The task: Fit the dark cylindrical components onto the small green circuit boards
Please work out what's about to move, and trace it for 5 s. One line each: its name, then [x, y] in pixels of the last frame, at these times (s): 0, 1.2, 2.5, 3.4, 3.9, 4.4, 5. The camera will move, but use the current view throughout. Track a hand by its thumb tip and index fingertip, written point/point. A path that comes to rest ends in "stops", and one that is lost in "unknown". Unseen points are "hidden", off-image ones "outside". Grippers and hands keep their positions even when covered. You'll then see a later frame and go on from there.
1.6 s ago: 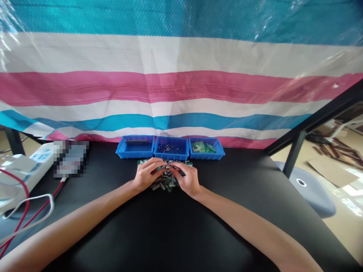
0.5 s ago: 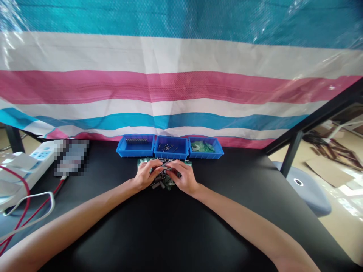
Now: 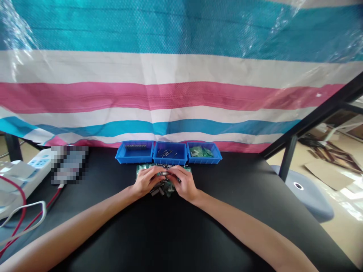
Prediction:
dark cylindrical component: [165, 174] [149, 144] [147, 147] hidden hidden hidden hidden
left hand: [163, 176]/[165, 170] [147, 147]/[146, 140] [148, 147]/[146, 145] [159, 174]/[161, 173] [161, 168]/[163, 169] [160, 172]/[161, 170] [160, 171]/[160, 168]

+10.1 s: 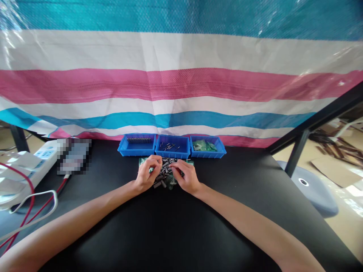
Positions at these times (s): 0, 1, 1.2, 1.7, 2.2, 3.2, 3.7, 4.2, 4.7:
left hand: [159, 167]/[158, 166] [161, 167]/[159, 164] [161, 166]/[159, 163] [162, 166]/[157, 164] [162, 166]/[157, 165] [161, 166]/[156, 165] [160, 168]/[159, 168] [159, 168]/[161, 166] [165, 167]/[167, 165]

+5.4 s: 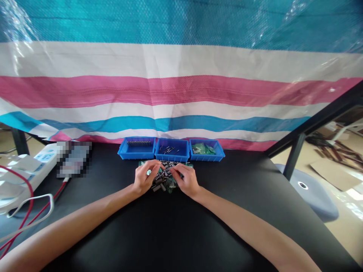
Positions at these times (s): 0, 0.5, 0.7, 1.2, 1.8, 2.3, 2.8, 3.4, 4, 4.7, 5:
dark cylindrical component: [168, 169] [167, 171] [166, 170] [168, 169] [168, 169] [168, 170] [174, 160] [178, 166] [169, 168] stops
left hand: [157, 167]/[160, 163] [163, 171]/[163, 165] [163, 171]/[163, 166] [162, 171]/[166, 169] [161, 169]/[163, 165] [164, 170]/[163, 167] [160, 169]/[164, 168] [160, 169]/[163, 169] [166, 169]/[168, 166] [164, 170]/[165, 168] [162, 168]/[163, 167]
right hand: [172, 169]/[170, 174] [171, 173]/[167, 170] [168, 176]/[165, 174] [170, 172]/[168, 174] [173, 173]/[167, 166] [172, 172]/[168, 172] [176, 162]/[174, 166] [176, 168]/[177, 168] [172, 171]/[171, 168] stops

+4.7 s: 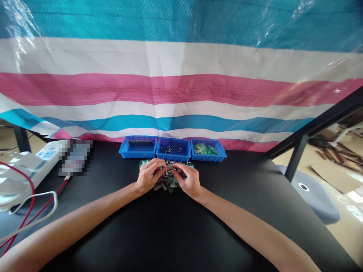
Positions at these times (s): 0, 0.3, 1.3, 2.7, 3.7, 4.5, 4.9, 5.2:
right hand: [173, 170]/[171, 166] [173, 170]/[173, 168] [174, 170]/[174, 171] stops

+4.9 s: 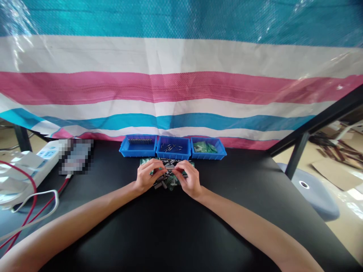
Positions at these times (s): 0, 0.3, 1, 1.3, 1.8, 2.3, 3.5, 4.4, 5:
left hand: [166, 170]/[164, 169] [165, 169]/[165, 168] [164, 172]/[164, 172] [164, 170]/[165, 167] [165, 169]/[165, 165] [165, 168]/[166, 163] [168, 170]/[169, 167] [163, 167]/[166, 162] [165, 170]/[167, 165]

